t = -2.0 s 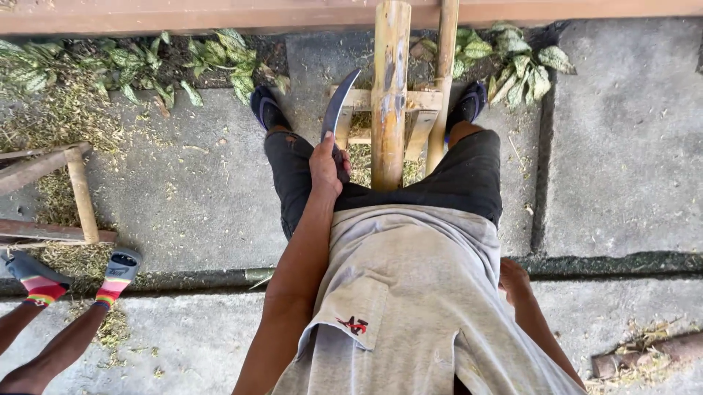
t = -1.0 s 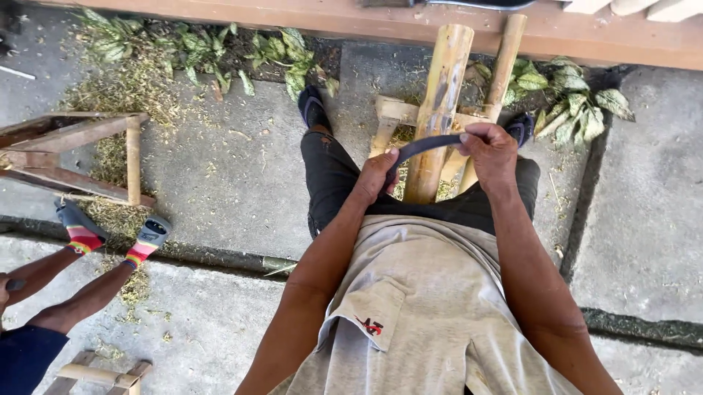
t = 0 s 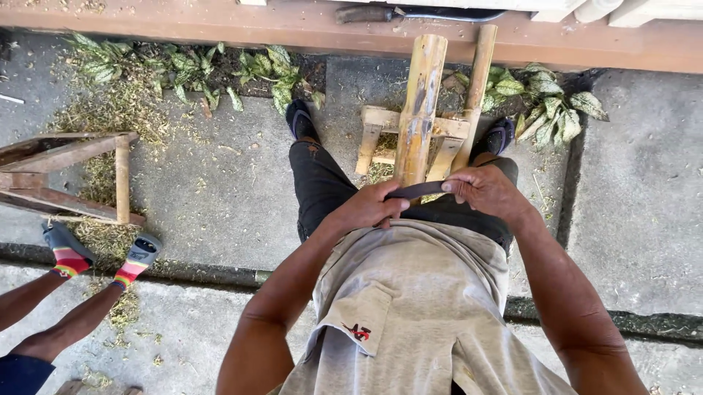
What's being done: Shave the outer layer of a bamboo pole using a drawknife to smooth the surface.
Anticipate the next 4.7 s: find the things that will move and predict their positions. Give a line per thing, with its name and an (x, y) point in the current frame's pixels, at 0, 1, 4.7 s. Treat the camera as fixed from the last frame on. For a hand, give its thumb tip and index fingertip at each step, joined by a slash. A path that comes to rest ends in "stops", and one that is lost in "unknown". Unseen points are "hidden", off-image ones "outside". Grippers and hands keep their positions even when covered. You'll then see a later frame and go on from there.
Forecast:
left hand: (408, 201)/(405, 198) (398, 203)/(388, 216) (387, 100)/(384, 105)
right hand: (445, 185)/(445, 186) (435, 205)/(436, 207) (430, 106)/(429, 102)

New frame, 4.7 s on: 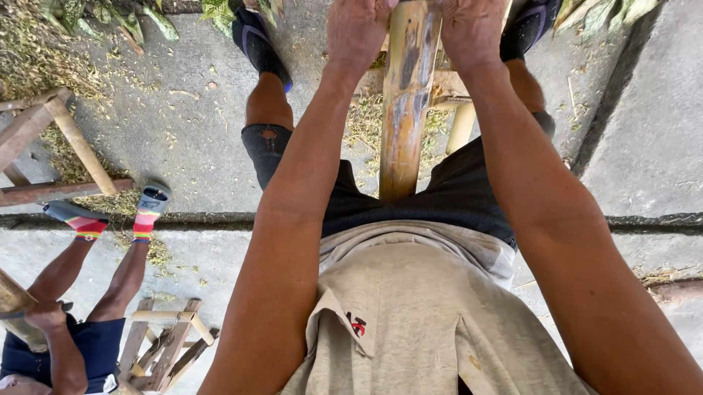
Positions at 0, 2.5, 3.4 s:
curved dark-bladed knife: hidden (395, 2) (408, 60)
left hand: outside/(379, 10) outside (396, 72)/(383, 73)
right hand: (458, 5)/outside outside/(457, 10) (436, 59)/(445, 53)

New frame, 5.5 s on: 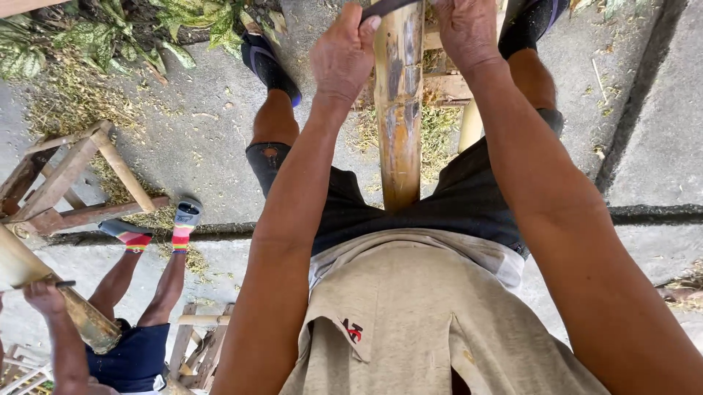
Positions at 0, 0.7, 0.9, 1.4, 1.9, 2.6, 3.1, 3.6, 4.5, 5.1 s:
curved dark-bladed knife: (383, 7) (394, 78) (394, 68) outside (387, 75) (386, 74) (389, 73) (385, 67) (387, 76) (388, 88)
left hand: (374, 23)/(363, 32) (377, 85)/(368, 82) (375, 88)/(362, 96) (365, 14)/(355, 14) (369, 85)/(358, 90) (367, 83)/(356, 89) (370, 71)/(359, 78) (365, 83)/(354, 85) (356, 84)/(350, 86) (356, 96)/(348, 98)
right hand: outside/(443, 0) (429, 66)/(431, 58) (425, 64)/(429, 64) outside (426, 61)/(427, 59) (425, 62)/(428, 63) (437, 49)/(435, 46) (428, 70)/(436, 55) (539, 95)/(560, 92) (538, 95)/(556, 93)

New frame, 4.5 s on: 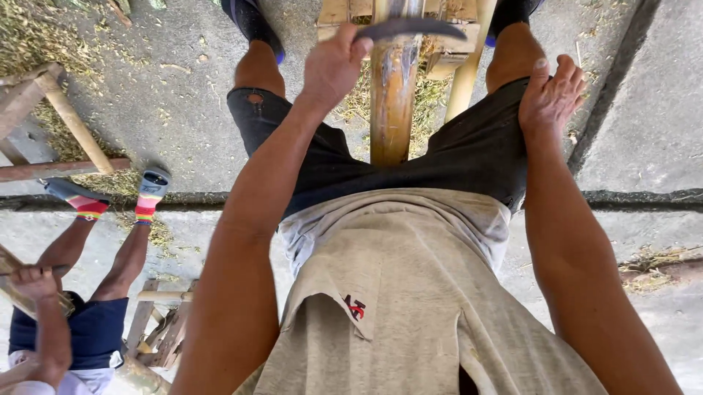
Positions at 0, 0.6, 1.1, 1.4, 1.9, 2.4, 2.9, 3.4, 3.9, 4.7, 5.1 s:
curved dark-bladed knife: (393, 26) (394, 40) (387, 38) (364, 19) (397, 30) (394, 37) (393, 29) (392, 20) (394, 30) (385, 40) (389, 72)
left hand: (361, 32)/(353, 35) (359, 45)/(350, 49) (354, 44)/(342, 43) (358, 51)/(350, 56) (364, 40)/(359, 36) (363, 40)/(356, 45) outside/(343, 4) (370, 41)/(360, 44) (368, 40)/(357, 42) (354, 52)/(342, 59) (355, 67)/(346, 63)
right hand: (543, 57)/(561, 59) (542, 58)/(557, 61) (542, 62)/(557, 62) (541, 61)/(557, 61) (539, 56)/(555, 55) (531, 52)/(549, 53) (530, 52)/(546, 56) (535, 48)/(550, 54) (539, 45)/(552, 50) (540, 54)/(555, 55) (546, 46)/(559, 48)

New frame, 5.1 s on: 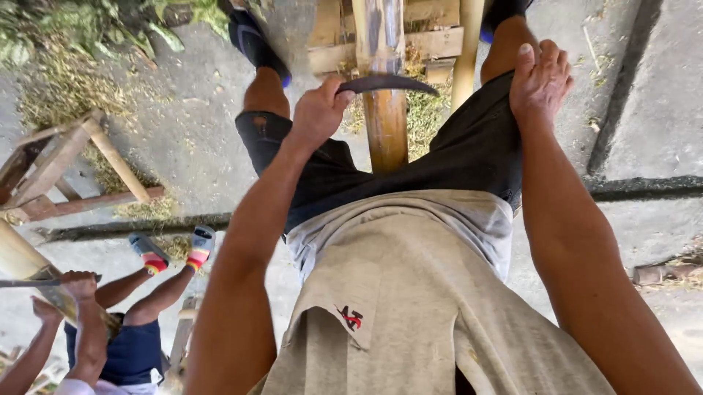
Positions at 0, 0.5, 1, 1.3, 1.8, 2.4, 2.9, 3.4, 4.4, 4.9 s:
curved dark-bladed knife: (373, 82) (353, 41) (298, 25) (324, 35) (309, 16) (370, 74) (361, 102) (351, 83) (372, 83) (366, 73)
left hand: (339, 81)/(331, 78) (334, 73)/(329, 77) (299, 57)/(302, 70) (312, 60)/(308, 70) (308, 56)/(305, 59) (340, 79)/(348, 70) (331, 75)/(326, 75) (324, 78)/(324, 75) (335, 86)/(339, 75) (331, 72)/(336, 76)
right hand: (528, 40)/(544, 40) (540, 134)/(543, 124) (508, 192)/(507, 189) (530, 179)/(530, 173) (547, 140)/(551, 134) (428, 84)/(438, 73) (489, 90)/(521, 66) (493, 87)/(524, 71) (419, 54)/(420, 59) (415, 45)/(414, 53)

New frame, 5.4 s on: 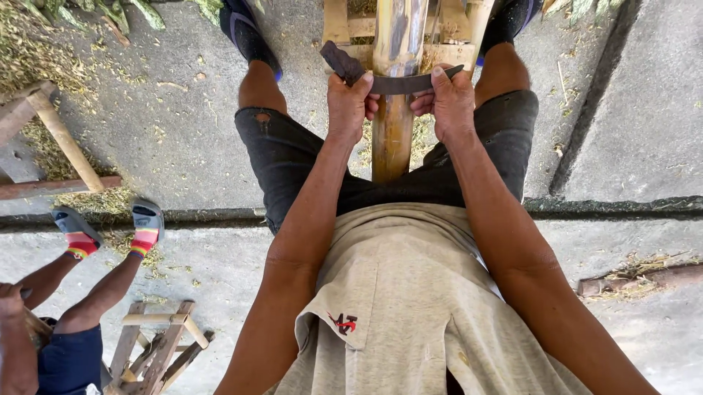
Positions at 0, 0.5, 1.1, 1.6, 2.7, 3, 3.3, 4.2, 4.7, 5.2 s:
curved dark-bladed knife: (390, 84) (392, 93) (390, 78) (391, 105) (387, 82) (387, 80) (387, 75) (389, 94) stops
right hand: (438, 69)/(432, 74) (440, 74)/(433, 76) (438, 71)/(430, 85) (439, 71)/(434, 70) (436, 80)/(431, 89) (435, 78)/(428, 91) (435, 82)/(428, 94) (436, 75)/(429, 82) (433, 74)/(429, 74) (438, 68)/(432, 85)

